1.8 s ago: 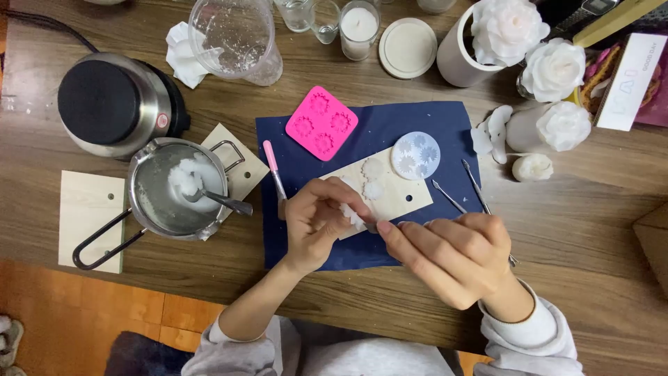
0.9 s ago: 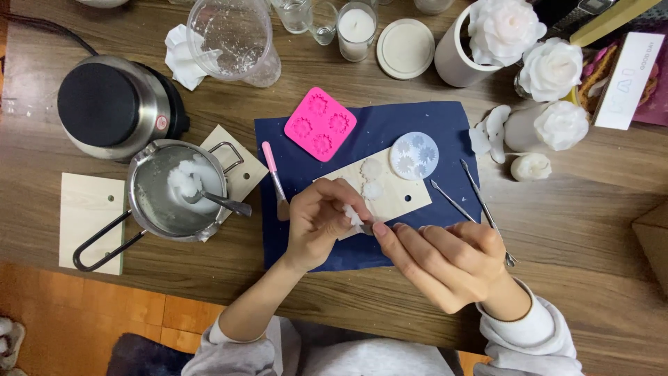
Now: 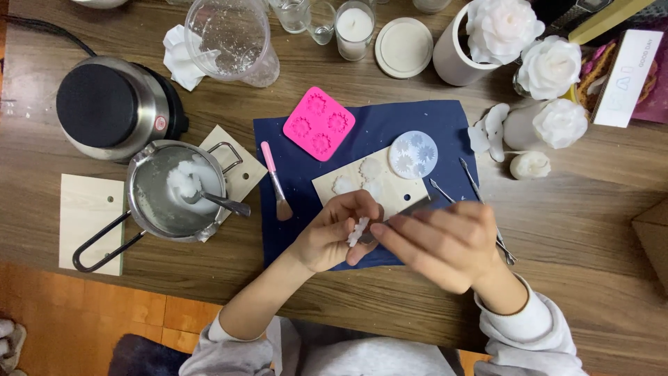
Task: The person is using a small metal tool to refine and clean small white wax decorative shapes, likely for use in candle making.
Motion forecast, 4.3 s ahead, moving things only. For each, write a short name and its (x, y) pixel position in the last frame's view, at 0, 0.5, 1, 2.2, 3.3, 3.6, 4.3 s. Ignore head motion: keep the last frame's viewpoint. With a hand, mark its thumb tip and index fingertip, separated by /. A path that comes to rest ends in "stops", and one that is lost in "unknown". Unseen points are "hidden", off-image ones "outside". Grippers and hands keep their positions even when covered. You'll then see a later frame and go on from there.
small white wax flower: (358, 231) (354, 231) (352, 229) (356, 229) (357, 207) (355, 206) (360, 218)
flat metal blade: (397, 218) (379, 235) (383, 238) (385, 235) (393, 189) (380, 206) (396, 206)
left hand: (356, 220)/(377, 217) (351, 223)/(361, 213) (349, 224)/(356, 214) (356, 225)/(360, 219) (353, 204)/(358, 194) (352, 204)/(353, 193) (360, 216)/(363, 203)
right hand: (396, 234)/(379, 231) (401, 248)/(387, 235) (384, 248)/(378, 246) (389, 249)/(376, 243) (404, 190)/(401, 188) (394, 207)/(387, 204) (405, 244)/(383, 218)

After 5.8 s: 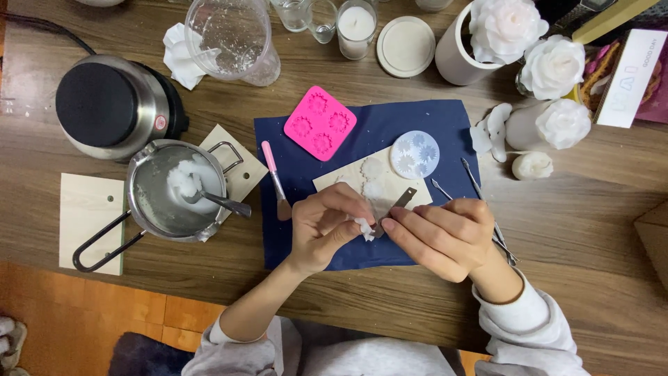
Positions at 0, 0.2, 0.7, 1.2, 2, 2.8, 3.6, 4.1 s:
small white wax flower: (364, 228) (365, 229) (368, 232) (368, 233) (370, 236) (373, 244) stops
left hand: (365, 221)/(372, 212) (365, 222)/(372, 212) (368, 226)/(371, 214) (368, 228)/(374, 218) (370, 230)/(374, 219) (370, 238)/(373, 229) stops

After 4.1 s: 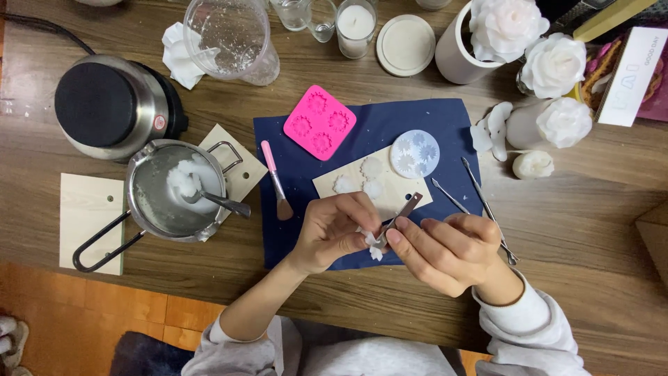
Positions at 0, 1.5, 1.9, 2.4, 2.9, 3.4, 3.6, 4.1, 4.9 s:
small white wax flower: (373, 245) (373, 245) (373, 245) (373, 244) (371, 234) (363, 220) (362, 217) (360, 215) (374, 227)
flat metal blade: (400, 217) (401, 218) (401, 217) (401, 216) (400, 212) (394, 210) (379, 214) (375, 215) (397, 210)
left hand: (372, 240)/(373, 229) (370, 239)/(371, 228) (373, 238)/(374, 228) (373, 238)/(374, 228) (365, 226)/(374, 217) (360, 219)/(366, 201) (359, 216)/(365, 204) (357, 214)/(363, 202) (369, 225)/(376, 214)
right hand: (402, 223)/(388, 233) (405, 226)/(387, 233) (411, 223)/(386, 232) (413, 230)/(384, 231) (405, 235)/(385, 225) (398, 210)/(385, 213) (395, 213)/(386, 214) (400, 214)/(385, 216) (404, 227)/(388, 218)

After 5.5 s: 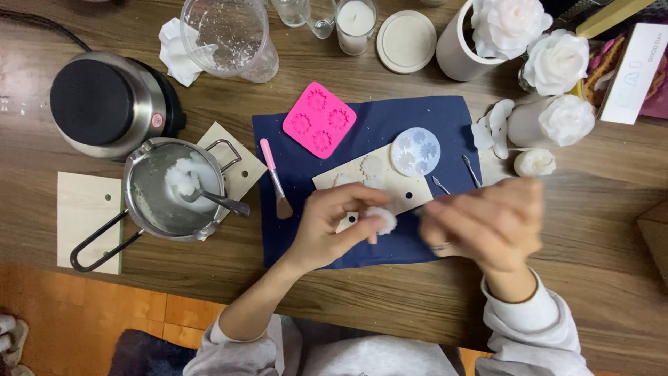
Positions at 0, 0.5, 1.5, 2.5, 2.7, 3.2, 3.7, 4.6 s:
small white wax flower: (381, 219) (363, 200) (358, 214) (359, 204) (355, 209) (355, 172) (355, 173) (363, 195)
flat metal blade: (420, 212) (398, 199) (382, 222) (390, 247) (392, 249) (394, 191) (391, 191) (374, 215)
left hand: (383, 222)/(390, 201) (364, 198)/(374, 184) (361, 214)/(362, 197) (362, 204)/(363, 189) (356, 208)/(356, 190) (356, 169)/(354, 148) (354, 171)/(357, 154) (362, 192)/(371, 177)
right hand: (430, 219)/(430, 210) (415, 207)/(409, 199) (406, 221)/(389, 221) (413, 274)/(397, 246) (406, 260)/(398, 245) (432, 199)/(406, 190) (423, 191)/(400, 191) (398, 212)/(385, 218)

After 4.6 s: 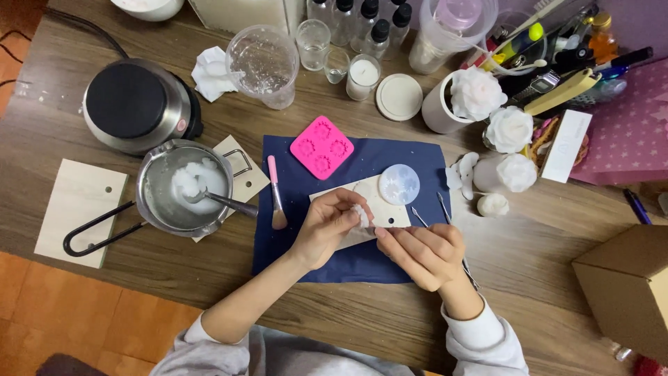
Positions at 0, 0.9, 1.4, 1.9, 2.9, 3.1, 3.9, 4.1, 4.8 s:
flat metal blade: (372, 231) (374, 231) (376, 230) (385, 228) (385, 214) stops
right hand: (391, 230)/(380, 234) (390, 234)/(379, 232) (394, 235)/(378, 231) (389, 236)/(379, 231) (382, 220)/(382, 221) (384, 222)/(384, 222) (386, 228)/(380, 228) (385, 234)/(381, 228) (392, 228)/(379, 227)

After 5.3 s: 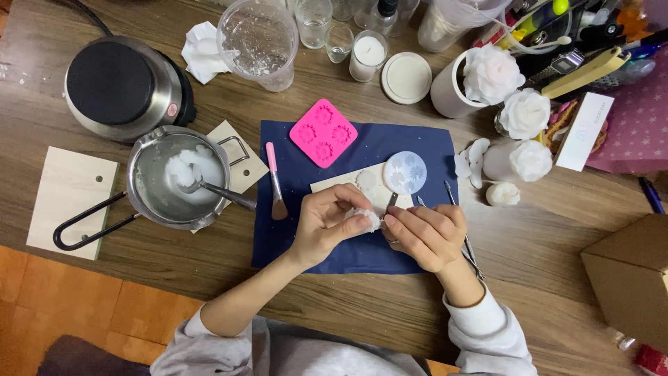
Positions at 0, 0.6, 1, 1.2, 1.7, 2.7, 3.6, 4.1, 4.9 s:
small white wax flower: (367, 219) (370, 222) (372, 223) (373, 225) (375, 226) (369, 219) (359, 184) (365, 189) (357, 193)
flat metal blade: (390, 206) (391, 205) (392, 206) (392, 206) (394, 206) (395, 208) (398, 179) (399, 178) (394, 195)
left hand: (371, 218)/(373, 207) (373, 220)/(374, 209) (375, 220)/(376, 210) (375, 221)/(377, 211) (376, 223)/(379, 212) (373, 217)/(375, 206) (351, 184)/(358, 169) (362, 199)/(366, 174) (359, 197)/(361, 178)
right hand: (394, 221)/(382, 220) (395, 221)/(384, 221) (395, 223)/(385, 222) (397, 222)/(386, 220) (393, 224)/(387, 222) (391, 218)/(388, 218) (396, 181)/(399, 178) (404, 187)/(402, 174) (400, 195)/(396, 197)

